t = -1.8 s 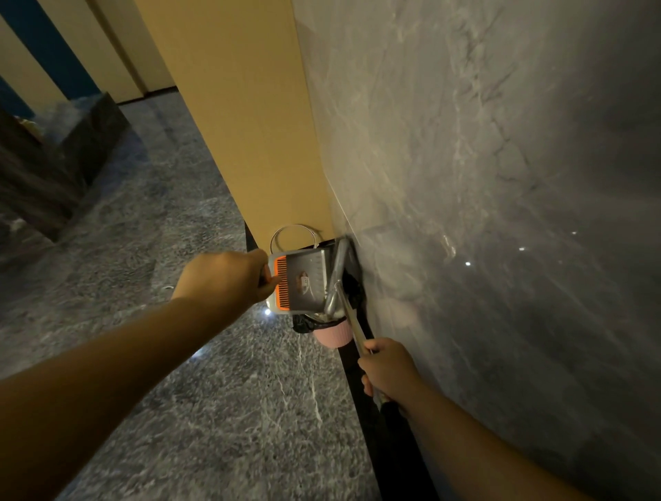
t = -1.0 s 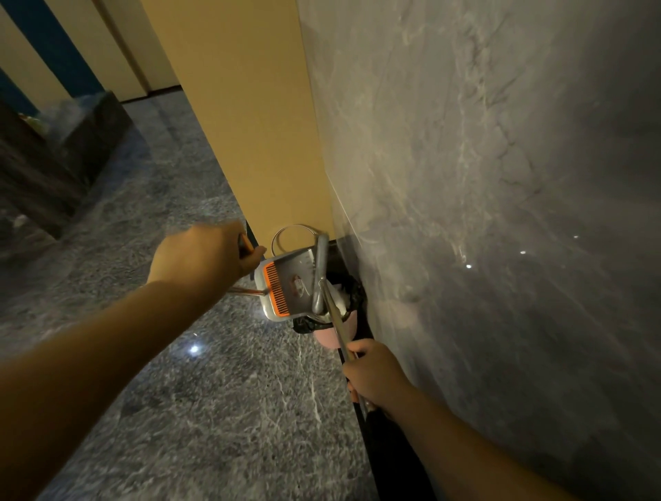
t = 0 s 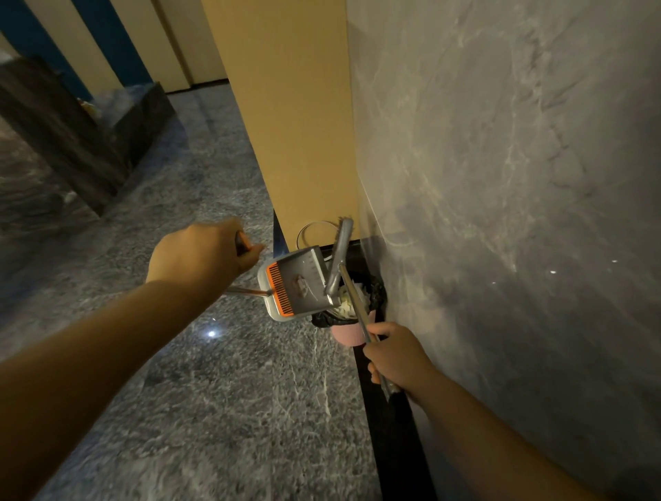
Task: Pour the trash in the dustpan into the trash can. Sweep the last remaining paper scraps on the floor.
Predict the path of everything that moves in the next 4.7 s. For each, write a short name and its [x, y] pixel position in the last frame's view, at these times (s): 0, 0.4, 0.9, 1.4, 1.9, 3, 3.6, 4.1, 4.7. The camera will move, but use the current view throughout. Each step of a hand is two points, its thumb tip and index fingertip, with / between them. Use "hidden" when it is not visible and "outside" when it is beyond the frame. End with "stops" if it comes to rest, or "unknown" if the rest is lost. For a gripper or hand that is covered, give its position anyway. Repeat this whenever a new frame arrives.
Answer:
grey dustpan with orange comb: [296, 285] [252, 322] [96, 474] outside hidden hidden hidden hidden hidden
grey broom with metal handle: [351, 291] [300, 309] [195, 410] outside outside hidden hidden hidden hidden
left hand: [260, 242]/[237, 250] [213, 285]/[188, 298] [17, 459]/outside outside unknown
right hand: [369, 346]/[364, 328] [337, 367]/[332, 349] [256, 470]/[248, 441] outside outside unknown

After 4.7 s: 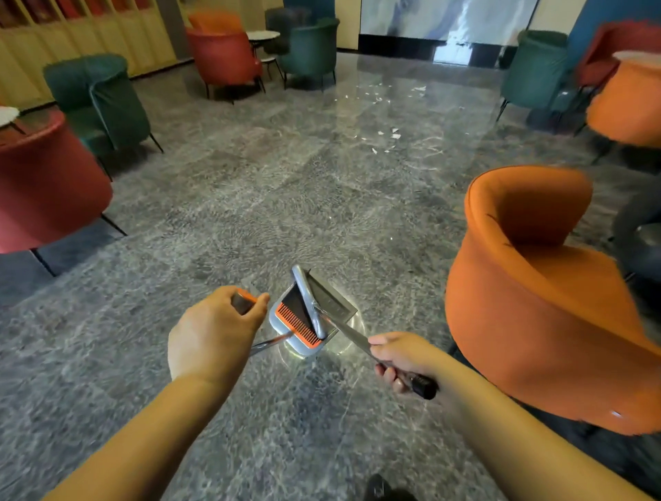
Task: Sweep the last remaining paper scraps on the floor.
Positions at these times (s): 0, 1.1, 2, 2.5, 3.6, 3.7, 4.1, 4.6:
grey dustpan with orange comb: [306, 315] [313, 120] [381, 77] [405, 68] [395, 55] [390, 56] [381, 63] [385, 64]
grey broom with metal handle: [334, 320] [327, 143] [390, 103] [412, 93] [404, 71] [402, 70] [407, 71] [409, 77]
left hand: [265, 290]/[254, 307] [296, 105]/[290, 114] [372, 66]/[364, 73] [397, 56]/[390, 62] [384, 45]/[380, 49] [381, 46]/[377, 50] [374, 53]/[370, 56] [377, 55]/[373, 57]
right hand: [375, 351]/[366, 346] [347, 149]/[345, 152] [400, 109]/[402, 112] [417, 98]/[422, 103] [415, 72]/[415, 76] [413, 71]/[413, 75] [415, 71]/[416, 76] [418, 76]/[418, 82]

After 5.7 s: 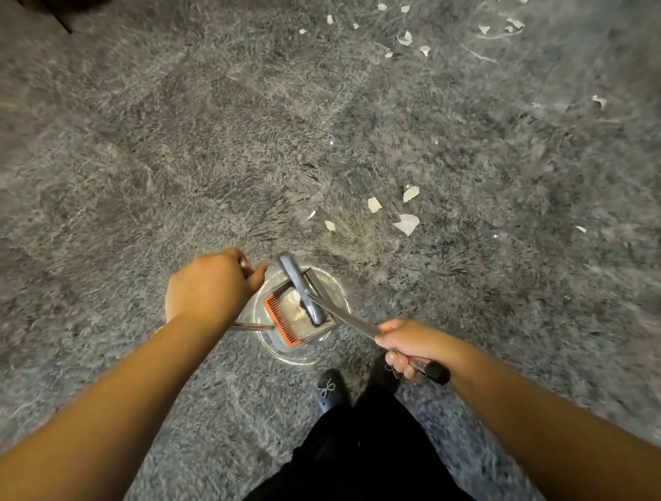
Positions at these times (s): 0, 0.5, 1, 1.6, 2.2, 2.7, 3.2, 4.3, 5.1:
grey dustpan with orange comb: [296, 312] [300, 261] [304, 168] [284, 130] [215, 149] [199, 151] [220, 136] [541, 18] outside
grey broom with metal handle: [329, 307] [384, 246] [453, 162] [392, 147] [285, 161] [245, 161] [275, 141] [566, 74] outside
medium white paper scrap: [407, 223] [407, 223] [407, 223] [382, 229] [315, 242] hidden hidden hidden hidden
left hand: [266, 259]/[242, 274] [243, 212]/[228, 226] [249, 114]/[229, 124] [227, 84]/[210, 89] [181, 88]/[166, 95] [169, 89]/[154, 97] [158, 81]/[146, 92] outside outside
right hand: [377, 341]/[371, 342] [420, 288]/[417, 287] [475, 194]/[476, 195] [413, 170]/[408, 175] [304, 185]/[306, 188] [278, 176]/[274, 180] [301, 165]/[302, 167] [587, 107]/[578, 113] outside

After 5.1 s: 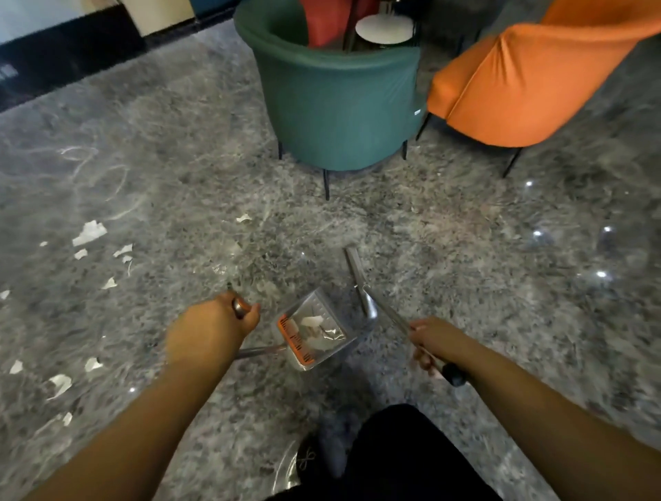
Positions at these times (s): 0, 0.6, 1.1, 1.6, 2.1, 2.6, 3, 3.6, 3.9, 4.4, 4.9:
grey dustpan with orange comb: [314, 330] [344, 240] [328, 227] [263, 211] [187, 201] [152, 188] [139, 189] [131, 227] [128, 243] [122, 261] [59, 244]
grey broom with metal handle: [379, 302] [402, 217] [355, 231] [293, 190] [251, 160] [213, 131] [189, 158] [169, 200] [170, 230] [162, 250] [112, 220]
left hand: [257, 305]/[243, 317] [313, 208]/[298, 218] [301, 205]/[287, 214] [216, 199]/[206, 211] [125, 193]/[120, 209] [86, 196]/[83, 206] [70, 206]/[71, 213] [61, 240]/[60, 252] [51, 255]/[51, 271] [54, 283]/[58, 298] outside
right hand: [415, 341]/[405, 344] [431, 238]/[433, 239] [391, 236]/[389, 245] [328, 198]/[324, 201] [281, 161]/[277, 167] [241, 130]/[238, 128] [214, 150]/[215, 154] [198, 185]/[199, 193] [199, 207]/[196, 214] [186, 219]/[187, 228] [143, 191]/[143, 198]

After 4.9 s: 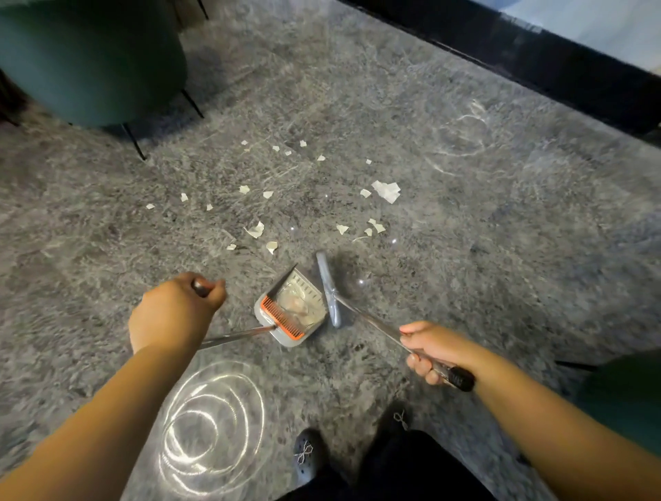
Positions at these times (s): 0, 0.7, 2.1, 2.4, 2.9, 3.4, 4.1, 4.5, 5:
grey dustpan with orange comb: [292, 307] [349, 178] [327, 108] [347, 91] [380, 75] [378, 72] [364, 69] [361, 51] [345, 38]
grey broom with metal handle: [355, 309] [422, 182] [356, 136] [389, 111] [436, 88] [410, 96] [389, 89] [401, 69] [368, 68]
large white paper scrap: [387, 191] [387, 191] [387, 191] [387, 191] [387, 191] [366, 198] [328, 199] [322, 185] [309, 185]
left hand: [220, 279]/[209, 297] [299, 143]/[288, 155] [306, 76]/[293, 80] [319, 61]/[308, 66] [361, 45]/[352, 48] [357, 45]/[347, 50] [335, 43]/[327, 50] [333, 31]/[327, 37] [307, 22]/[306, 26]
right hand: [401, 338]/[396, 329] [450, 198]/[445, 199] [383, 141]/[380, 149] [412, 119]/[410, 124] [458, 99]/[458, 100] [436, 107]/[433, 114] [423, 101]/[419, 110] [421, 81]/[418, 82] [389, 73]/[383, 79]

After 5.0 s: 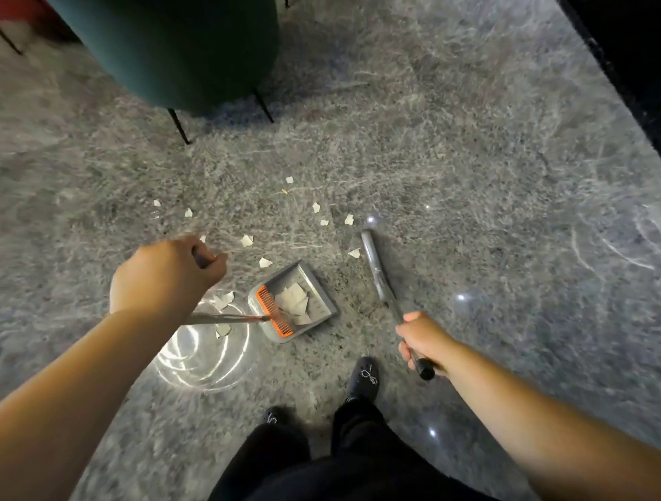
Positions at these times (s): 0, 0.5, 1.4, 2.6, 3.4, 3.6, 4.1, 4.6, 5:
grey dustpan with orange comb: [290, 303] [192, 266] [152, 203] [86, 189] [124, 96] [115, 88] [63, 127] [56, 191] [103, 230]
grey broom with metal handle: [385, 288] [272, 249] [288, 185] [175, 178] [240, 107] [220, 110] [143, 150] [116, 167] [131, 185]
large white paper scrap: [293, 300] [249, 289] [241, 247] [194, 269] [214, 210] [209, 211] [178, 248] [178, 295] [216, 314]
left hand: [223, 253]/[202, 272] [103, 239]/[85, 260] [71, 177]/[59, 199] outside [39, 87]/[37, 110] [33, 82]/[32, 105] outside outside [21, 283]/[30, 305]
right hand: [404, 332]/[400, 320] [298, 277]/[295, 272] [313, 211]/[314, 206] [216, 177]/[214, 177] [265, 115]/[262, 120] [250, 115]/[245, 121] [183, 134]/[179, 147] [156, 144]/[152, 157] [161, 154]/[159, 166]

